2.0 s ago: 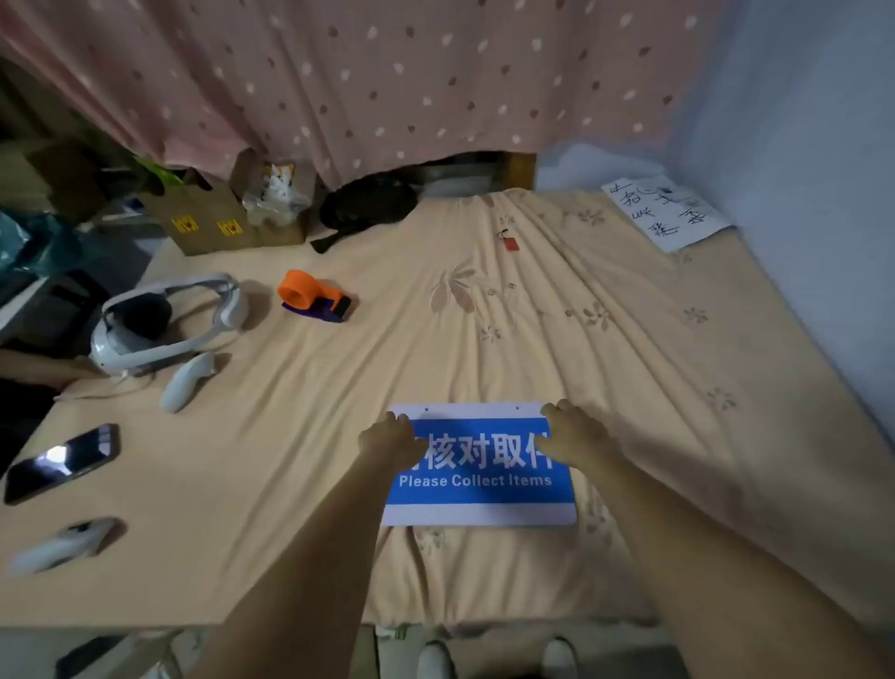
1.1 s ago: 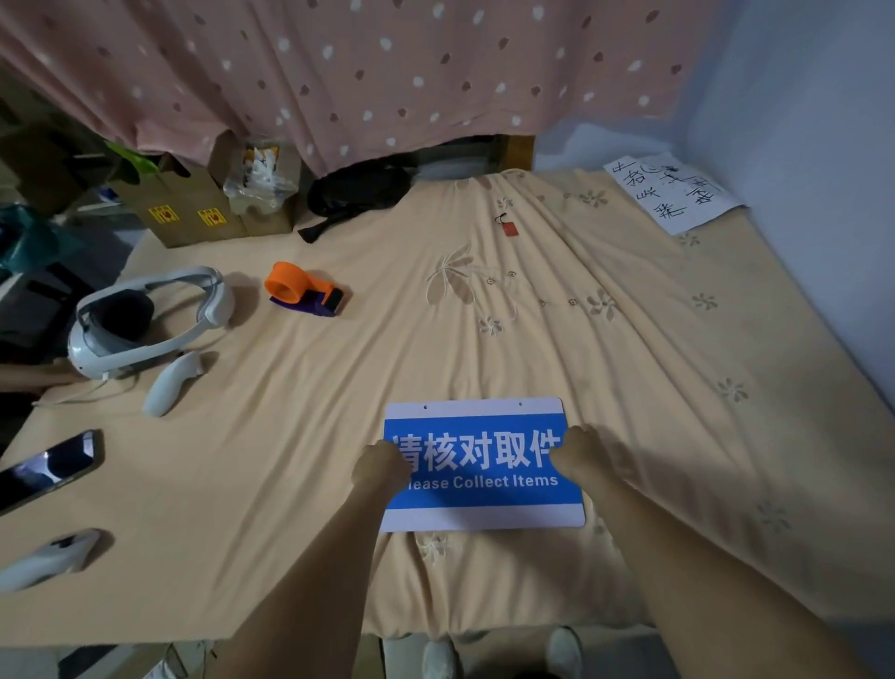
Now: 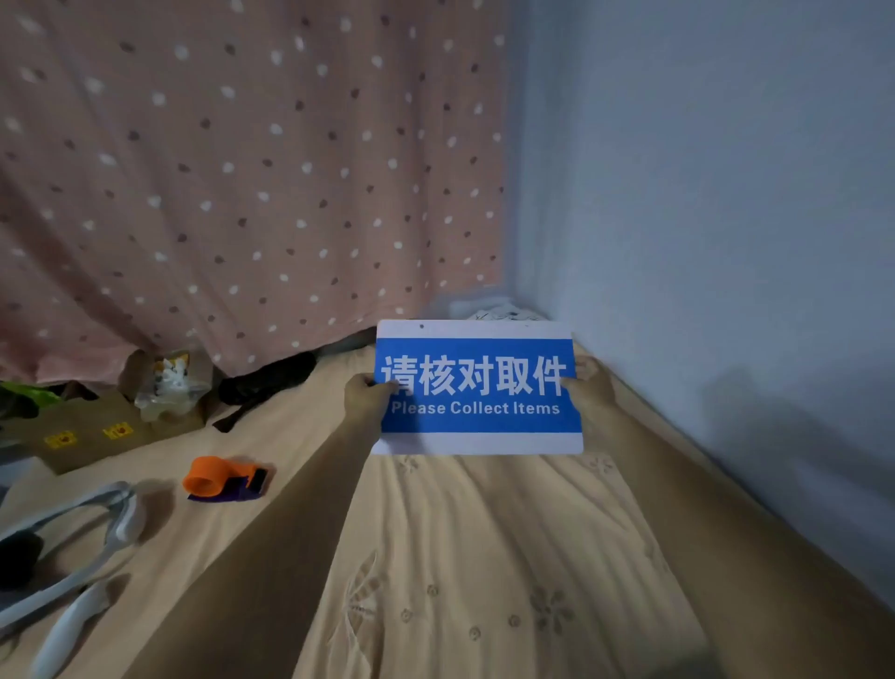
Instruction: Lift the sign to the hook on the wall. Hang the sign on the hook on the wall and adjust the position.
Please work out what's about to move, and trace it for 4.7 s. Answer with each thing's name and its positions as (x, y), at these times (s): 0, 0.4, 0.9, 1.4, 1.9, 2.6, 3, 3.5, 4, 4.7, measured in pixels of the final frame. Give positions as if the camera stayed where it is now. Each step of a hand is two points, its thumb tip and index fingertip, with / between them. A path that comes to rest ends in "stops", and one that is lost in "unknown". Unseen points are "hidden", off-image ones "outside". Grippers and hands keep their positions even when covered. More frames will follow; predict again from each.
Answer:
blue and white "Please Collect Items" sign: (477, 386) (603, 322) outside outside hidden hidden hidden hidden hidden hidden
left hand: (396, 385)/(387, 387) (503, 313)/(490, 310) (732, 237)/(721, 236) outside outside outside unknown
right hand: (559, 377)/(564, 365) (710, 319)/(727, 302) outside unknown

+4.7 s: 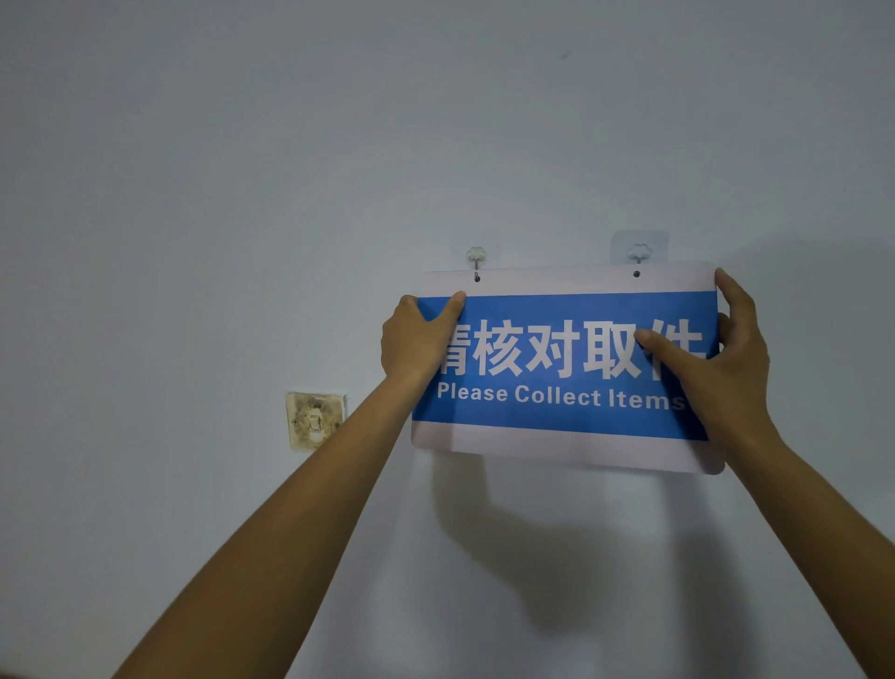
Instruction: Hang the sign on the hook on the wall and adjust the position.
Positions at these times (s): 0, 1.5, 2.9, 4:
left hand: (456, 290)/(429, 309) (544, 272)/(529, 274) (628, 268)/(611, 266) (625, 277)/(608, 272)
right hand: (649, 330)/(713, 278) (644, 341)/(724, 288) (679, 271)/(704, 258) (672, 288)/(694, 273)

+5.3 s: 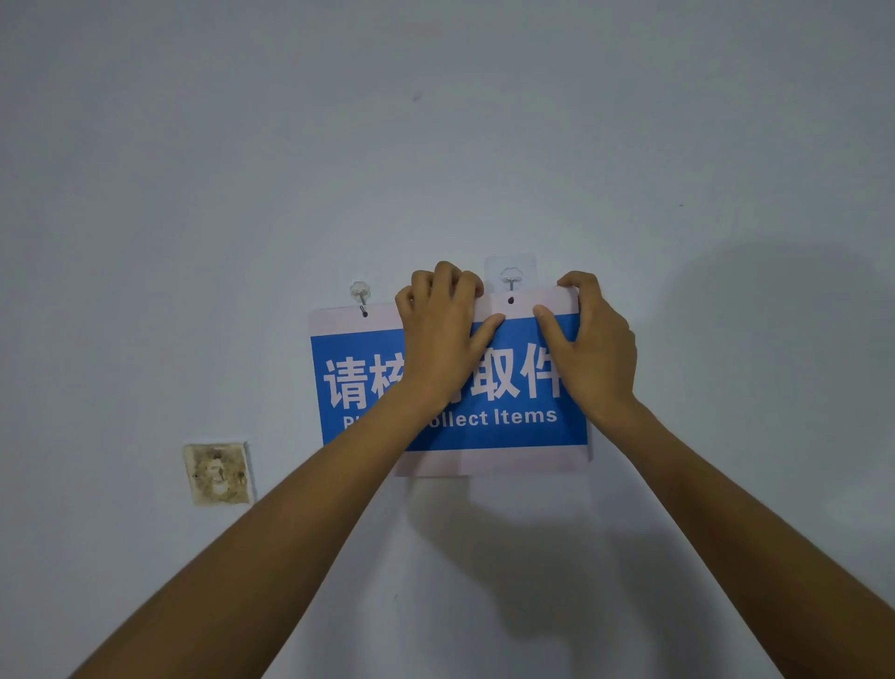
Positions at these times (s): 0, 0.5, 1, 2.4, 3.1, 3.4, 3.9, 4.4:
left hand: (498, 311)/(474, 292) (498, 313)/(476, 294) (498, 311)/(476, 293) (329, 419)/(315, 406) (338, 431)/(323, 417) (323, 361)/(307, 329) (317, 363)/(307, 333) (330, 474)/(329, 461)
right hand: (539, 306)/(567, 287) (541, 309)/(573, 289) (550, 302)/(577, 288) (557, 407)/(584, 384) (561, 430)/(586, 410) (554, 351)/(581, 304) (559, 354)/(583, 317) (563, 464)/(581, 442)

